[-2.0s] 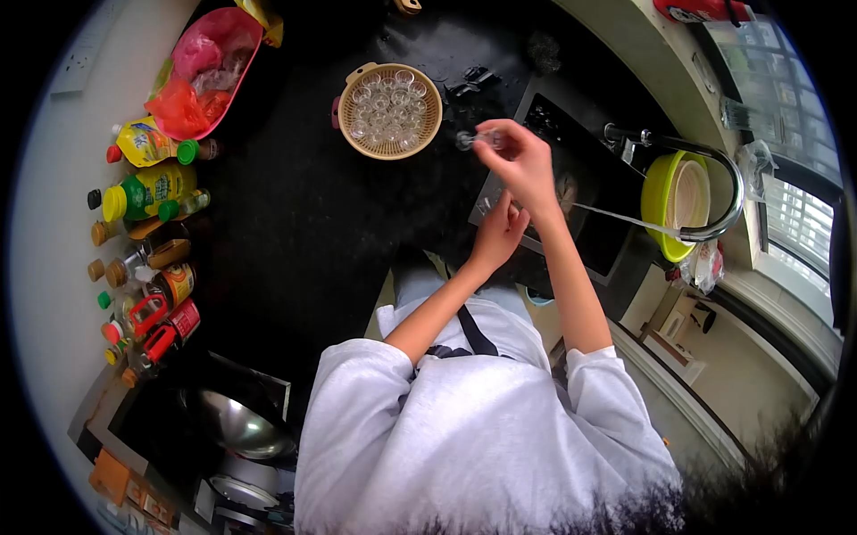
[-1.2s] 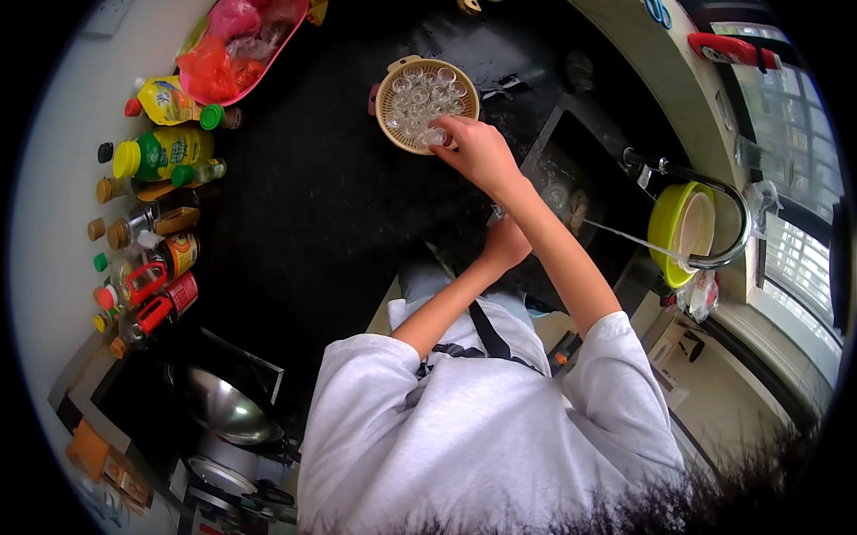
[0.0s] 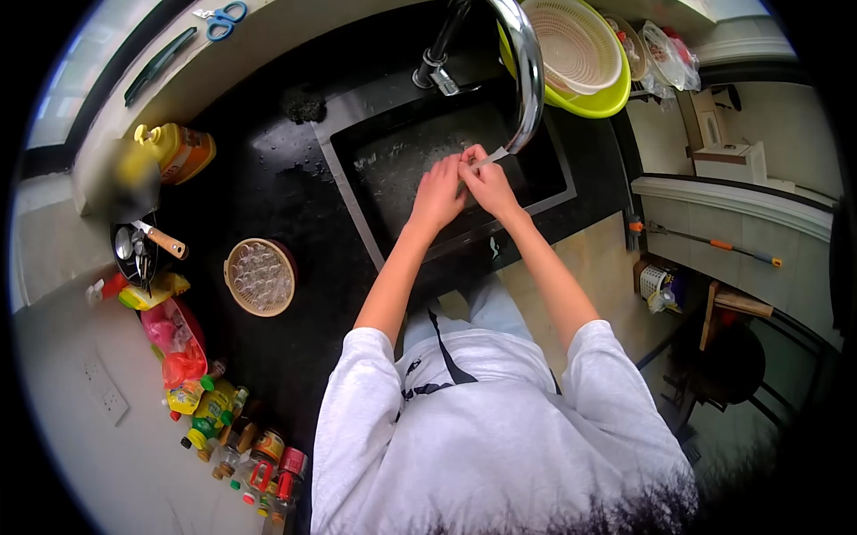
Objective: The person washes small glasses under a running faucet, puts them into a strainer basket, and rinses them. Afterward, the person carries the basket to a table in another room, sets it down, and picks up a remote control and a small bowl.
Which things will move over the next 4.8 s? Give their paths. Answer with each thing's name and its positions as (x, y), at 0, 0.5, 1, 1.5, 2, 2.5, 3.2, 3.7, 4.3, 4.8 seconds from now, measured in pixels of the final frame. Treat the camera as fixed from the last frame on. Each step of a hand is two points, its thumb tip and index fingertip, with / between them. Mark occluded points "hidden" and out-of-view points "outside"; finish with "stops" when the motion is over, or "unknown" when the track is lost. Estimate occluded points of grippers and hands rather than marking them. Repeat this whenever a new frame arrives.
small clear stemmed glass: (463, 174) (464, 161) (472, 164) (469, 175) (426, 191) (476, 171) (477, 167) (378, 318) (277, 292) (256, 274)
left hand: (469, 184)/(462, 169) (464, 164)/(456, 154) (474, 171)/(455, 171) (465, 170)/(464, 176) (427, 175)/(418, 173) (437, 233)/(435, 218) (502, 402)/(501, 399) (390, 338)/(368, 326) (300, 311)/(276, 312) (262, 322)/(258, 317)
right hand: (459, 166)/(464, 163) (465, 155)/(464, 160) (492, 162)/(481, 167) (467, 93)/(463, 91) (485, 96)/(482, 81) (478, 176)/(481, 188) (478, 170)/(483, 175) (393, 312)/(392, 309) (285, 291)/(274, 280) (259, 279)/(251, 270)

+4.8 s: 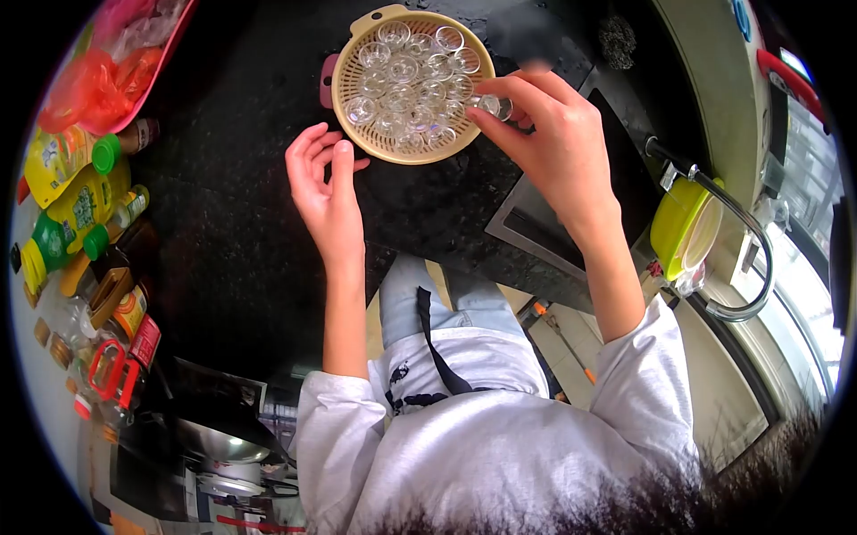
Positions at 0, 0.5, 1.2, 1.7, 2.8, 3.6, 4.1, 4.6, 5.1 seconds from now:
beige strainer basket with purple base: (412, 87) (412, 87) (411, 87) (409, 83) (545, 186) (615, 213) (648, 256) (666, 268) (664, 257)
left hand: (340, 143)/(326, 125) (347, 127)/(337, 107) (329, 91)/(334, 79) (487, 69)/(481, 15) (571, 226)/(603, 196) (632, 240)/(651, 206) (643, 276)/(655, 242) (659, 284)/(669, 247) (661, 274)/(669, 234)
right hand: (481, 114)/(491, 91) (470, 121)/(478, 97) (498, 73)/(474, 57) (482, 64)/(465, 55) (579, 194)/(565, 173) (649, 224)/(645, 201) (655, 262)/(675, 258) (660, 273)/(693, 270) (657, 263)/(693, 256)

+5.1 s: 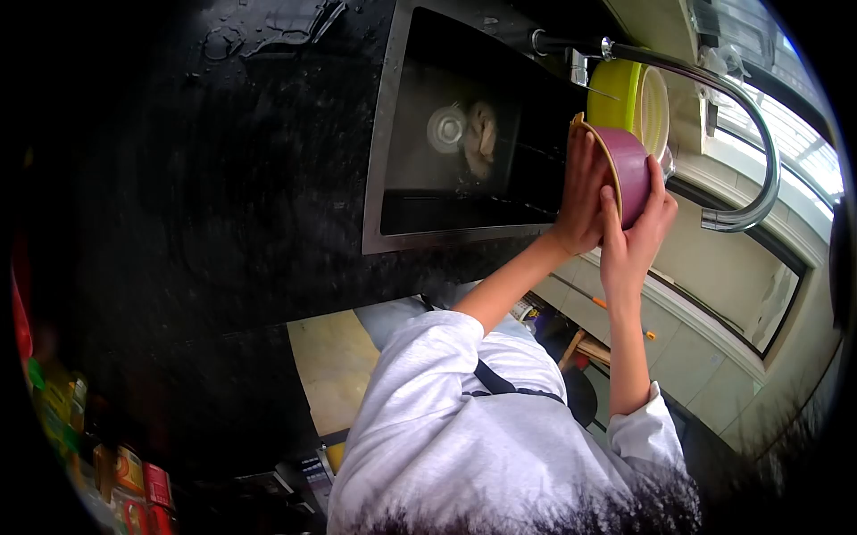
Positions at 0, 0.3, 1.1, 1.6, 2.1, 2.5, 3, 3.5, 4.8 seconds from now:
beige strainer basket with purple base: (613, 175) (602, 158) (580, 128) (552, 241) (520, 412) (459, 456) (447, 493) (456, 495) (414, 521)
left hand: (618, 199)/(609, 141) (608, 182)/(592, 124) (586, 161)/(557, 96) (579, 247)/(595, 194) outside (528, 521)/(517, 522) (542, 460)/(538, 455) (551, 464)/(550, 457) (459, 480)/(458, 475)
right hand: (606, 190)/(654, 158) (598, 176)/(647, 142) (576, 150)/(623, 106) (573, 200)/(541, 175) (554, 354)/(518, 340) (471, 446)/(442, 437) (442, 502)/(433, 493) (446, 501)/(442, 495) (411, 522)/(405, 517)

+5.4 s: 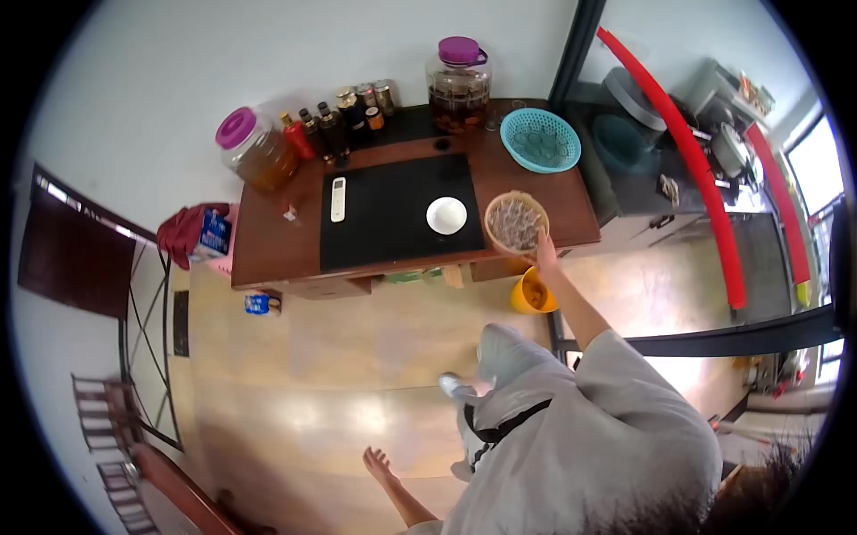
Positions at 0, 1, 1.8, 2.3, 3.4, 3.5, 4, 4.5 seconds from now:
beige strainer basket with purple base: (516, 223) (479, 141) (474, 136) stops
white remote control: (337, 199) (337, 199) (337, 192) (340, 196) (332, 83) (341, 83) (352, 88) (345, 87)
small bottle with dark red cap: (291, 213) (291, 213) (291, 213) (291, 213) (291, 213) (291, 213) (291, 213) (293, 176)
left hand: (367, 449)/(366, 447) (388, 327)/(392, 331) (342, 200)/(322, 196) (346, 203)/(330, 199) (319, 89)/(326, 77) (328, 90)/(334, 80) (338, 97)/(347, 84) (298, 162)/(298, 149)
right hand: (540, 226)/(533, 227) (498, 156)/(499, 162) (466, 223)/(468, 220) (454, 228)/(458, 225) stops

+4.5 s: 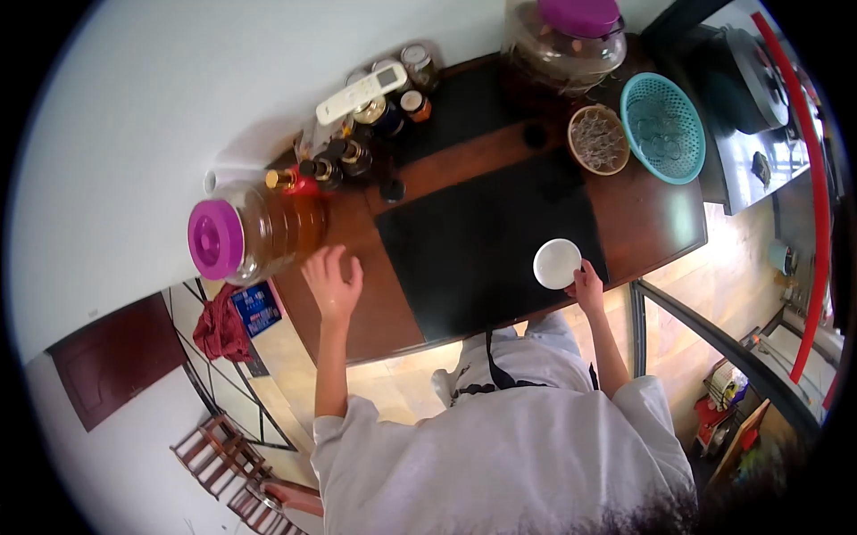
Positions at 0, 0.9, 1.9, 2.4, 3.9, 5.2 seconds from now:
small white bowl: (557, 263) (555, 263) (553, 264) (551, 261) (610, 446) (732, 416)
small bottle with dark red cap: (342, 263) (312, 182) (324, 140) (333, 138) hidden hidden
left hand: (351, 260)/(341, 246) (313, 195)/(293, 177) (335, 147)/(317, 124) (366, 224)/(357, 215) (660, 376)/(658, 372) unknown
right hand: (577, 269)/(577, 258) (574, 269)/(575, 258) (571, 269)/(574, 258) (570, 271)/(571, 263) (614, 460)/(615, 460) (734, 424)/(735, 424)

